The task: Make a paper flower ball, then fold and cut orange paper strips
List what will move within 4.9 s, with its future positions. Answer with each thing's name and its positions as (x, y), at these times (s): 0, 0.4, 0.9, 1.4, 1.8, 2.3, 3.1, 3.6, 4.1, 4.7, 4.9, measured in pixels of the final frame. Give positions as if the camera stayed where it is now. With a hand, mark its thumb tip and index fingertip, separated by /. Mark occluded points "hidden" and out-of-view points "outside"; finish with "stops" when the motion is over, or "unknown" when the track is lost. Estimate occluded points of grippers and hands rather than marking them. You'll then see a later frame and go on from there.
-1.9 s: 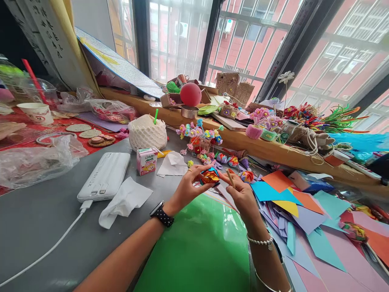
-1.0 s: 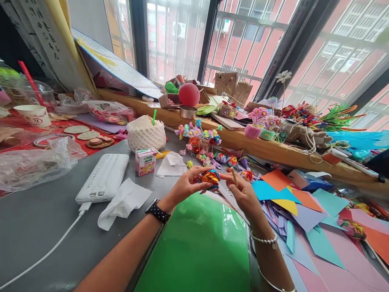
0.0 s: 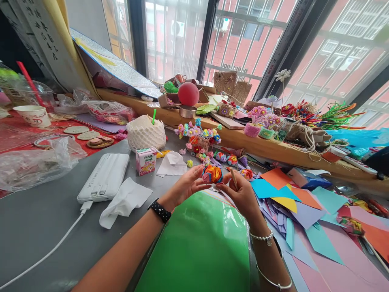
thin wooden stick: (235, 180) (235, 179) (231, 181) (223, 186) (227, 188) (232, 187) (240, 191) (239, 191) stops
left hand: (204, 167)/(209, 168) (209, 173)/(214, 174) (205, 169)/(210, 171) (203, 167)/(208, 175) (206, 170)/(214, 180) (205, 170)/(212, 180) (207, 187)/(210, 186) (207, 185)/(208, 185) (208, 184)/(207, 185) (208, 183)/(210, 185) (207, 179)/(204, 169)
right hand: (216, 184)/(222, 185) (216, 185)/(219, 186) (218, 181)/(215, 181) (217, 184)/(215, 186) (215, 184)/(217, 186) (216, 181)/(216, 183) (210, 186)/(212, 188) (211, 186)/(209, 186) (210, 183)/(211, 186) (211, 183)/(211, 185) (214, 182)/(214, 184)

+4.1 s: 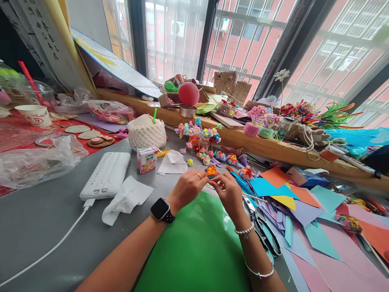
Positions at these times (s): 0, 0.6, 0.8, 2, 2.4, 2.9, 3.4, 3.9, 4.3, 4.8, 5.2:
thin wooden stick: (234, 190) (235, 190) (237, 190) (221, 186) (226, 184) (224, 185) (227, 186) (225, 185) stops
left hand: (208, 181)/(207, 183) (208, 181)/(210, 183) (207, 177)/(204, 167) (200, 167)/(207, 164) (202, 166)/(208, 171) (203, 166)/(208, 171) (203, 167)/(209, 173) (203, 168)/(211, 173) (207, 170)/(210, 173) (207, 169)/(211, 168) (206, 169)/(210, 167)
right hand: (211, 181)/(211, 184) (211, 180)/(211, 183) (214, 180)/(214, 181) (209, 185)/(207, 185) (214, 181)/(211, 181) (212, 182)/(210, 183) (210, 183)/(210, 184) (209, 181)/(211, 184) (211, 184)/(220, 177) (209, 186)/(223, 191) (207, 186)/(222, 190)

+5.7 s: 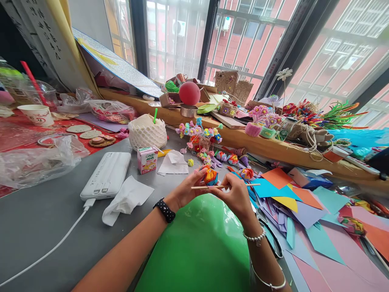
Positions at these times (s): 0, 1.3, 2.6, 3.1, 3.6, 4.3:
multicolored paper flower ball: (210, 178) (208, 171) (207, 169) (216, 183) (214, 186) (214, 200)
thin wooden stick: (225, 186) (229, 179) (227, 190) (238, 176) (233, 179) (232, 180)
left hand: (206, 171)/(212, 169) (214, 182)/(209, 161) (212, 176)/(206, 157) (215, 181)/(217, 178) (215, 181)/(216, 181) (215, 186)/(213, 188)
right hand: (207, 187)/(223, 191) (213, 184)/(217, 166) (216, 185)/(213, 184) (221, 177)/(220, 178) (219, 177)/(217, 181) (216, 187)/(218, 187)

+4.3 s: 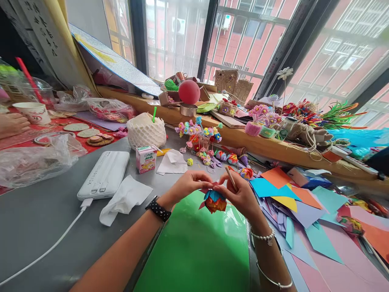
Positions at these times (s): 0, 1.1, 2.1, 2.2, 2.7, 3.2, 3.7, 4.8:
multicolored paper flower ball: (214, 200) (211, 199) (214, 188) (214, 188) (213, 182) stops
thin wooden stick: (232, 180) (227, 180) (236, 174) (235, 174) (237, 174) (236, 172) (238, 175) (234, 176)
left hand: (214, 186)/(212, 188) (214, 187)/(214, 186) (217, 191)/(215, 179) (217, 191)/(215, 180) (216, 184)/(214, 175) (218, 187)/(215, 179) (217, 185)/(216, 179) (215, 182)/(213, 174)
right hand: (215, 187)/(218, 187) (217, 188)/(216, 187) (222, 179)/(220, 180) (222, 179)/(220, 180) (223, 177)/(221, 175) (223, 177)/(223, 181) (224, 179)/(222, 181) (225, 181)/(216, 174)

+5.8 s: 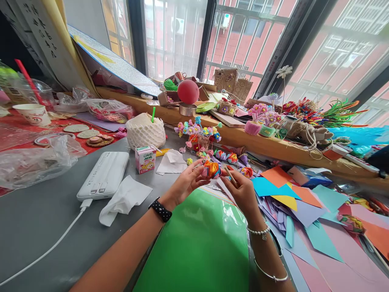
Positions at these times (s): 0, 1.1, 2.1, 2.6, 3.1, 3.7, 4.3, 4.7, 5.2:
multicolored paper flower ball: (211, 170) (208, 177) (203, 170) (207, 172) (207, 173) (207, 171) (208, 175) stops
thin wooden stick: (232, 177) (229, 178) (221, 175) (215, 181) (215, 181) (219, 178) (217, 181) (217, 183) (220, 186)
left hand: (205, 167)/(205, 160) (214, 190)/(214, 172) (212, 181)/(208, 164) (214, 184)/(211, 169) (214, 184)/(210, 172) (212, 173)/(213, 178) (212, 171)/(215, 180) (214, 177)/(213, 177) (217, 182)/(212, 168)
right hand: (222, 178)/(219, 173) (213, 186)/(217, 188) (226, 177)/(221, 180) (214, 185)/(214, 180) (215, 182)/(212, 182) (217, 179)/(214, 176) (214, 180)/(211, 179) (210, 181)/(214, 183) (212, 187)/(223, 185)

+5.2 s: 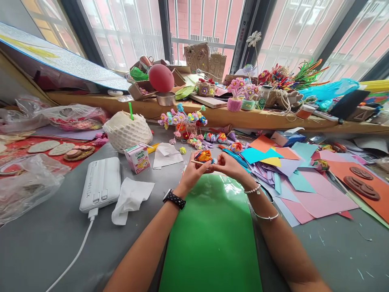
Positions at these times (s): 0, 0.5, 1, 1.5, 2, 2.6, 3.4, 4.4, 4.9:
multicolored paper flower ball: (203, 157) (202, 157) (202, 156) (202, 155) (199, 154) (202, 155) (207, 172) (208, 177) (208, 178)
thin wooden stick: (215, 165) (215, 166) (218, 165) (213, 160) (213, 160) (217, 151) (214, 154) (209, 158) (210, 160)
left hand: (211, 162)/(204, 151) (213, 167)/(204, 149) (213, 168)/(203, 148) (212, 168)/(202, 150) (205, 159)/(200, 151) (205, 157)/(197, 148) (211, 164)/(210, 166) (211, 169)/(210, 168) (208, 170)/(208, 169)
right hand: (208, 167)/(217, 164) (207, 166)/(217, 167) (208, 166)/(217, 165) (211, 159)/(215, 166) (209, 165)/(210, 162) (215, 155)/(216, 161) (213, 165)/(209, 161) (211, 168)/(212, 170) (210, 168)/(211, 170)

